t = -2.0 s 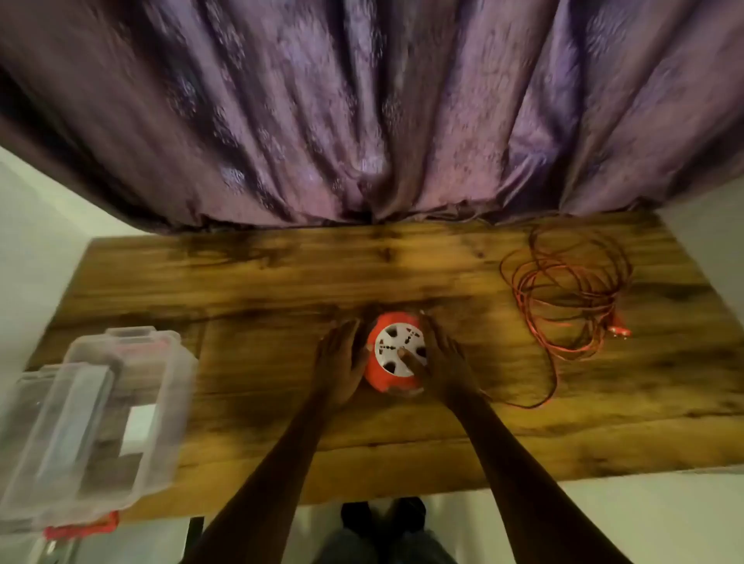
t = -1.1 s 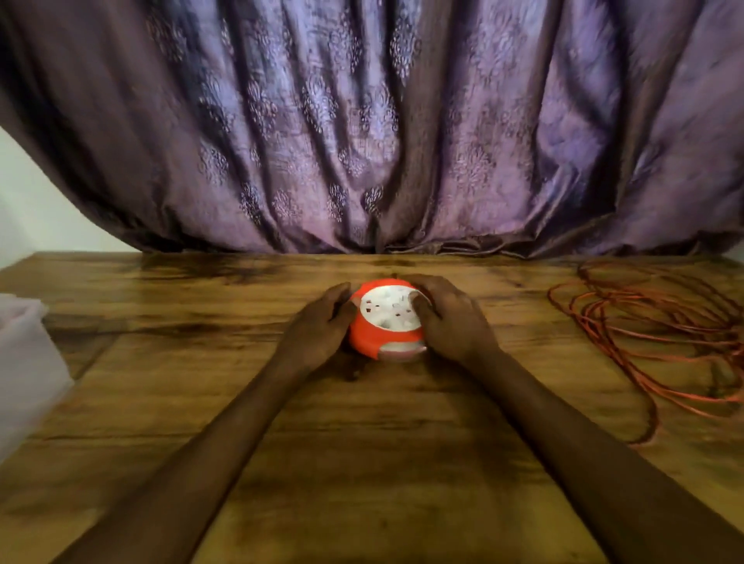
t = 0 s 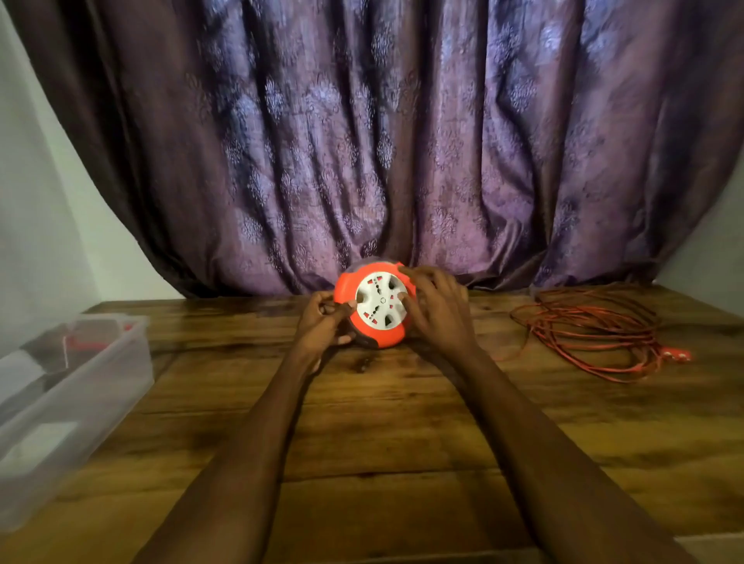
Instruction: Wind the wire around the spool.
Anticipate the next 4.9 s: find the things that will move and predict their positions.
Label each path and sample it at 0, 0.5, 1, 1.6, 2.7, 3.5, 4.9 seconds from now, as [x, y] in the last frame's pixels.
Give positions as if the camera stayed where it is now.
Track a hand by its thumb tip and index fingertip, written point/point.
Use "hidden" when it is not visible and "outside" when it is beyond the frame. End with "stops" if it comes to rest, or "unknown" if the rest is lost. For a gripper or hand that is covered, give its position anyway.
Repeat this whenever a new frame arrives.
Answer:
orange and white extension cord spool: [377, 301] [377, 295] [399, 289] [369, 313] [377, 302] [399, 299] [410, 297]
left hand: [356, 302]/[345, 297] [357, 302]/[345, 289] [386, 310]/[367, 289] [348, 302]/[349, 295] [351, 299]/[352, 289] [376, 321]/[363, 297] [398, 321]/[383, 296]
right hand: [405, 295]/[405, 270] [398, 328]/[369, 289] [398, 278]/[403, 294] [391, 334]/[369, 312] [400, 306]/[402, 302] [388, 299]/[413, 289] [419, 286]/[413, 303]

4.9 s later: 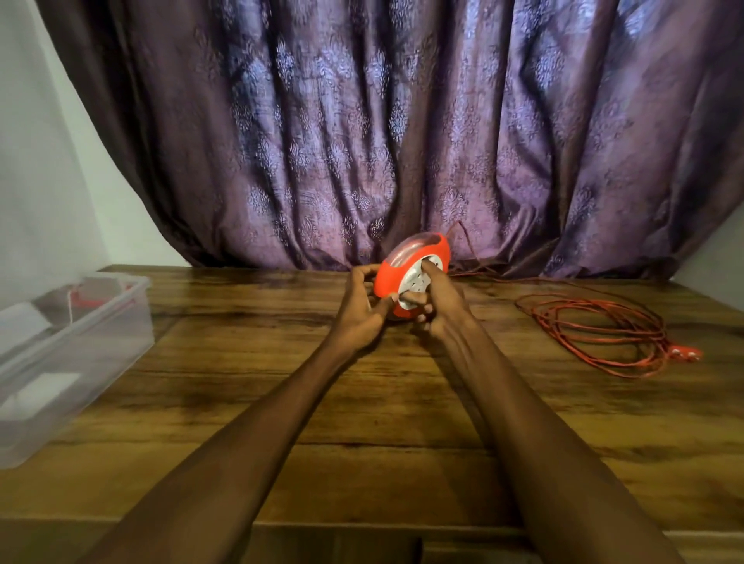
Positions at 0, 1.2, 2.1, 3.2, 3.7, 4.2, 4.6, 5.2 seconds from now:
orange and white extension cord spool: [412, 274] [402, 267] [359, 292] [371, 269] [343, 285] [332, 300] [369, 281] [393, 276]
left hand: [397, 297]/[383, 271] [387, 284]/[369, 260] [339, 266]/[347, 260] [341, 261]/[337, 247] [324, 254]/[329, 256] [322, 268]/[329, 268] [353, 265]/[346, 248] [382, 292]/[362, 271]
right hand: [422, 264]/[415, 282] [403, 255]/[406, 270] [382, 323]/[348, 291] [379, 270]/[396, 259] [380, 324]/[341, 296] [360, 319]/[326, 304] [367, 300]/[367, 259] [380, 283]/[401, 266]

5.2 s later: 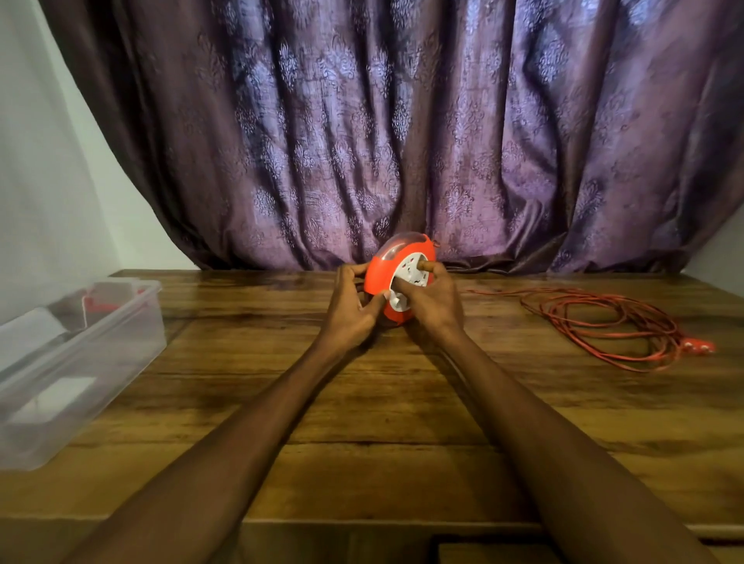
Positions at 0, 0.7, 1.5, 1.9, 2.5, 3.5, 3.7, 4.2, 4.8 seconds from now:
orange and white extension cord spool: [401, 276] [357, 286] [343, 304] [339, 279] [347, 288] [354, 285] [362, 281] [371, 282] [384, 272]
left hand: [390, 291]/[370, 271] [327, 274]/[336, 267] [317, 277]/[322, 272] [303, 269]/[312, 266] [311, 276]/[323, 266] [323, 278]/[325, 266] [333, 275]/[332, 258] [344, 272]/[341, 251] [362, 279]/[348, 270]
right hand: [387, 282]/[409, 265] [427, 267]/[424, 262] [431, 274]/[416, 272] [415, 300]/[414, 298] [417, 284]/[417, 298] [435, 278]/[442, 256] [384, 296]/[373, 268] [382, 311]/[358, 273] [390, 298]/[377, 262]

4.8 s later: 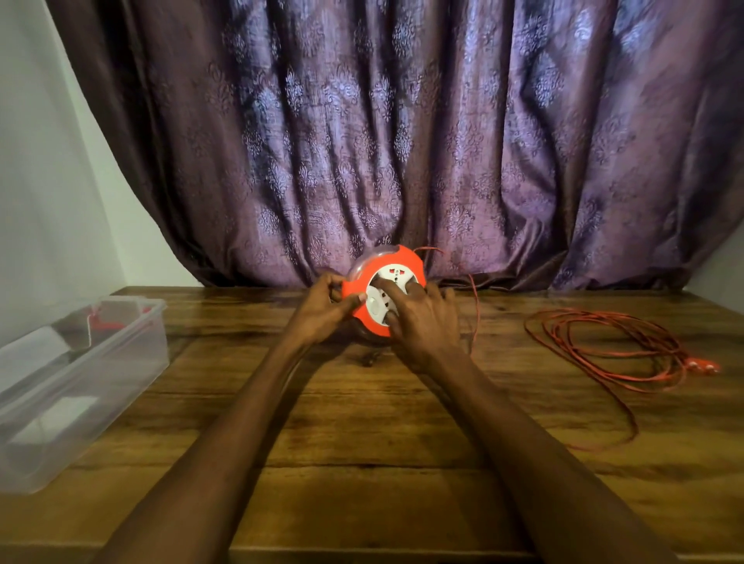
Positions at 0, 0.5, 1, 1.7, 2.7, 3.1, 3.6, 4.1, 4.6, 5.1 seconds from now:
orange and white extension cord spool: [386, 291] [409, 291] [372, 294] [413, 286] [392, 285] [412, 287] [372, 296] [396, 290] [399, 293] [395, 298]
left hand: [364, 297]/[351, 288] [397, 326]/[377, 305] [345, 289]/[347, 289] [396, 317]/[381, 301] [371, 302]/[364, 291] [397, 308]/[383, 295] [344, 287]/[349, 289] [383, 294]/[370, 287] [383, 302]/[371, 291] [374, 299]/[370, 292]
right hand: [392, 316]/[379, 281] [418, 281]/[417, 301] [403, 327]/[375, 296] [417, 274]/[419, 297] [396, 309]/[391, 274] [417, 274]/[416, 301] [377, 342]/[365, 301] [388, 308]/[402, 274] [389, 300]/[414, 270] [389, 291]/[409, 284]

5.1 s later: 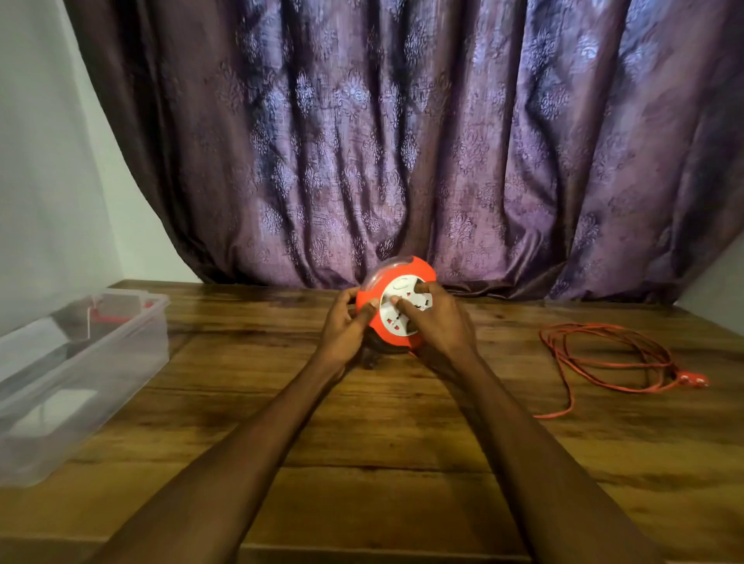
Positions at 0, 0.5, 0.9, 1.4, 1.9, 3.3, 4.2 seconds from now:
orange and white extension cord spool: [398, 302] [350, 300] [335, 308] [343, 355] [357, 350] [365, 289] [371, 299]
left hand: [377, 302]/[373, 295] [318, 298]/[331, 299] [307, 311]/[322, 317] [329, 325]/[343, 333] [339, 310]/[341, 305] [338, 283]/[339, 290] [356, 272]/[349, 287]
right hand: [393, 296]/[412, 290] [398, 338]/[388, 319] [365, 340]/[375, 322] [422, 300]/[412, 297] [409, 293]/[408, 280] [402, 298]/[407, 267] [374, 320]/[367, 279]

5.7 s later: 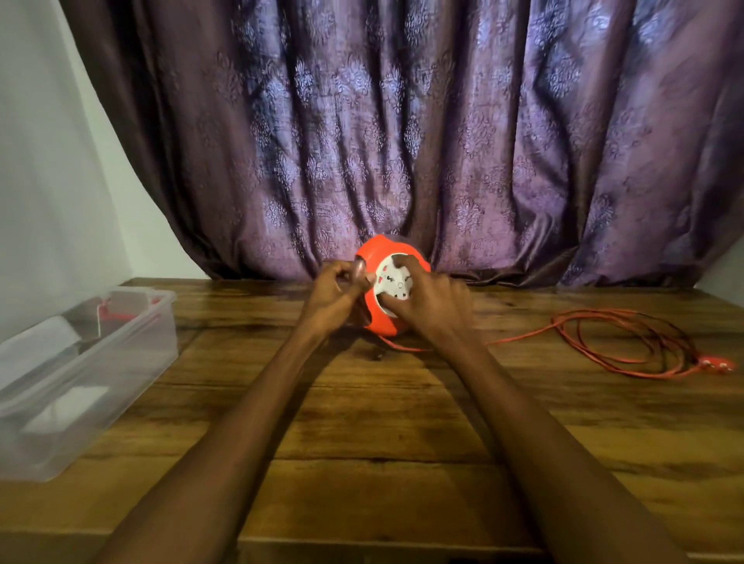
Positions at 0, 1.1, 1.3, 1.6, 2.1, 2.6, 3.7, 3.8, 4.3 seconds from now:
orange and white extension cord spool: [392, 285] [390, 281] [401, 279] [384, 279] [367, 282] [403, 280] [389, 288] [405, 285] [402, 256]
left hand: [370, 275]/[361, 274] [372, 271]/[363, 266] [379, 274]/[368, 269] [357, 265]/[355, 265] [341, 252]/[343, 273] [390, 281]/[373, 271] [377, 283]/[365, 272] [393, 291]/[378, 275] [373, 271]/[363, 261]
right hand: [383, 291]/[403, 258] [382, 287]/[403, 259] [416, 252]/[415, 294] [404, 283]/[408, 282] [386, 312]/[365, 281] [401, 254]/[407, 276] [378, 291]/[400, 270] [401, 265]/[406, 284] [414, 256]/[409, 276]

